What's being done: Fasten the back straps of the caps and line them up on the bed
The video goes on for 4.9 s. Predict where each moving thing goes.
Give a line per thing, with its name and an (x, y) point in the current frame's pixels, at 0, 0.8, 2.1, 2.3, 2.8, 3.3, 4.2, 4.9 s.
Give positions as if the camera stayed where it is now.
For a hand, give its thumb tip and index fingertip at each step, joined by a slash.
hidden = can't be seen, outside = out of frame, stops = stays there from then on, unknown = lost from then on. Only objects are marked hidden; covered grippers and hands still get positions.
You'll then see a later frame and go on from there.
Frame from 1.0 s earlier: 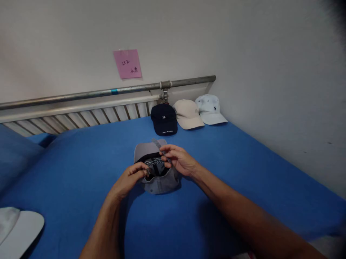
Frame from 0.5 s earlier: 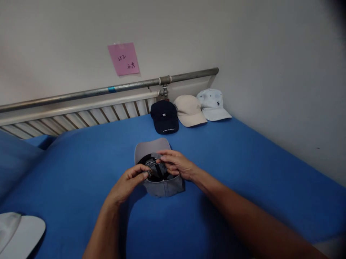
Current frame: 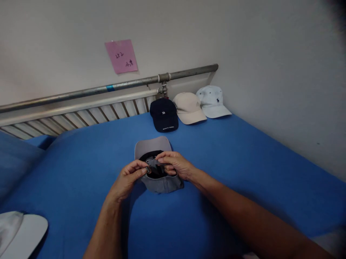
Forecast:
left hand: (148, 169)/(147, 167) (149, 170)/(150, 166) (153, 174)/(149, 170) (152, 174)/(149, 169) (150, 180)/(150, 177) (152, 177)/(149, 176) (154, 178)/(151, 174) (155, 178)/(153, 170)
right hand: (158, 161)/(157, 159) (155, 170)/(154, 168) (153, 179)/(149, 177) (153, 170)/(152, 167) (155, 167)/(154, 168) (156, 173)/(156, 172) (155, 175)/(157, 175) (157, 171)/(157, 171)

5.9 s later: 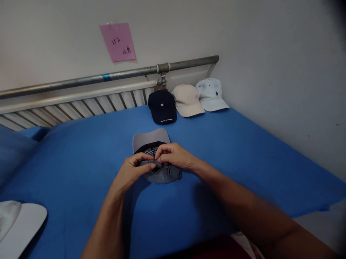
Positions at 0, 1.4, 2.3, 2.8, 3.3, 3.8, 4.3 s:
left hand: (156, 164)/(155, 159) (151, 160)/(149, 159) (145, 163)/(145, 163) (149, 168)/(152, 170) (147, 164)/(144, 163) (146, 167)/(140, 168) (152, 168)/(152, 169)
right hand: (158, 160)/(157, 159) (155, 162)/(150, 158) (156, 166)/(151, 163) (156, 168)/(147, 167) (155, 165)/(150, 162) (154, 168)/(150, 165) (161, 168)/(153, 162)

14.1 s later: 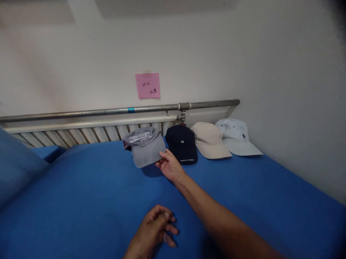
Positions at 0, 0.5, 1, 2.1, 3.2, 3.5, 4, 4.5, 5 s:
gray baseball cap with Always lettering: (145, 146) (154, 145) stops
white CK baseball cap: outside outside outside outside (177, 217) (171, 219) (173, 212) (176, 223) (172, 228)
left hand: (172, 208)/(172, 215) (171, 209)/(172, 216) (174, 209)/(173, 216) outside (153, 205)/(147, 189) (137, 203)/(140, 192) (156, 244)/(162, 242) (153, 243)/(155, 239) (159, 251)/(159, 245)
right hand: (159, 152)/(162, 150) (159, 154)/(163, 155) (163, 159)/(168, 154) (174, 213)/(175, 203) (222, 223)/(217, 219) (204, 216)/(204, 212) (199, 208)/(197, 202) outside outside

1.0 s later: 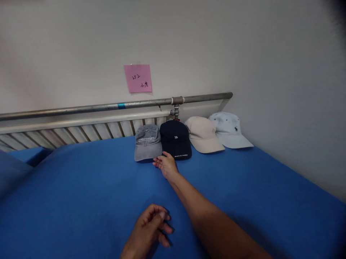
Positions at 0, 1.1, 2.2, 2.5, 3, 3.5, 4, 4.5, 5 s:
white CK baseball cap: outside outside (172, 212) (166, 215) (168, 208) (171, 219) (167, 225) (166, 222) (168, 228)
left hand: (167, 208)/(167, 214) outside (144, 207)/(139, 190) (127, 206)/(131, 193) (147, 249)/(153, 247) (144, 249)/(147, 244) (150, 257)/(151, 250) (145, 237)/(148, 231) (150, 227)/(147, 225)
right hand: (156, 157)/(162, 150) (167, 212)/(168, 201) (215, 222)/(210, 218) (198, 213)/(197, 210) (192, 205)/(190, 200) outside outside (170, 210)/(160, 210) (171, 216)/(167, 224)

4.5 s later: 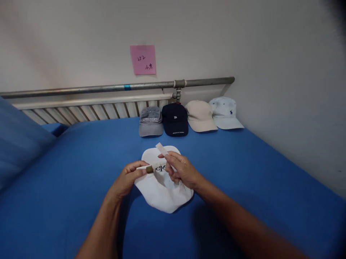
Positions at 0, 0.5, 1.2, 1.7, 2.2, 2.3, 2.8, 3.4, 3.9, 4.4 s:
left hand: (148, 170)/(150, 169) (151, 166)/(150, 167) (151, 165)/(149, 167) (153, 166)/(151, 167) stops
right hand: (165, 154)/(159, 157) (166, 158)/(163, 165) (162, 167)/(162, 174) (162, 170)/(163, 178) (161, 172)/(162, 178) (162, 171)/(162, 177) (162, 173)/(162, 176) (162, 171)/(162, 175) (162, 170)/(163, 174) (162, 173)/(163, 177)

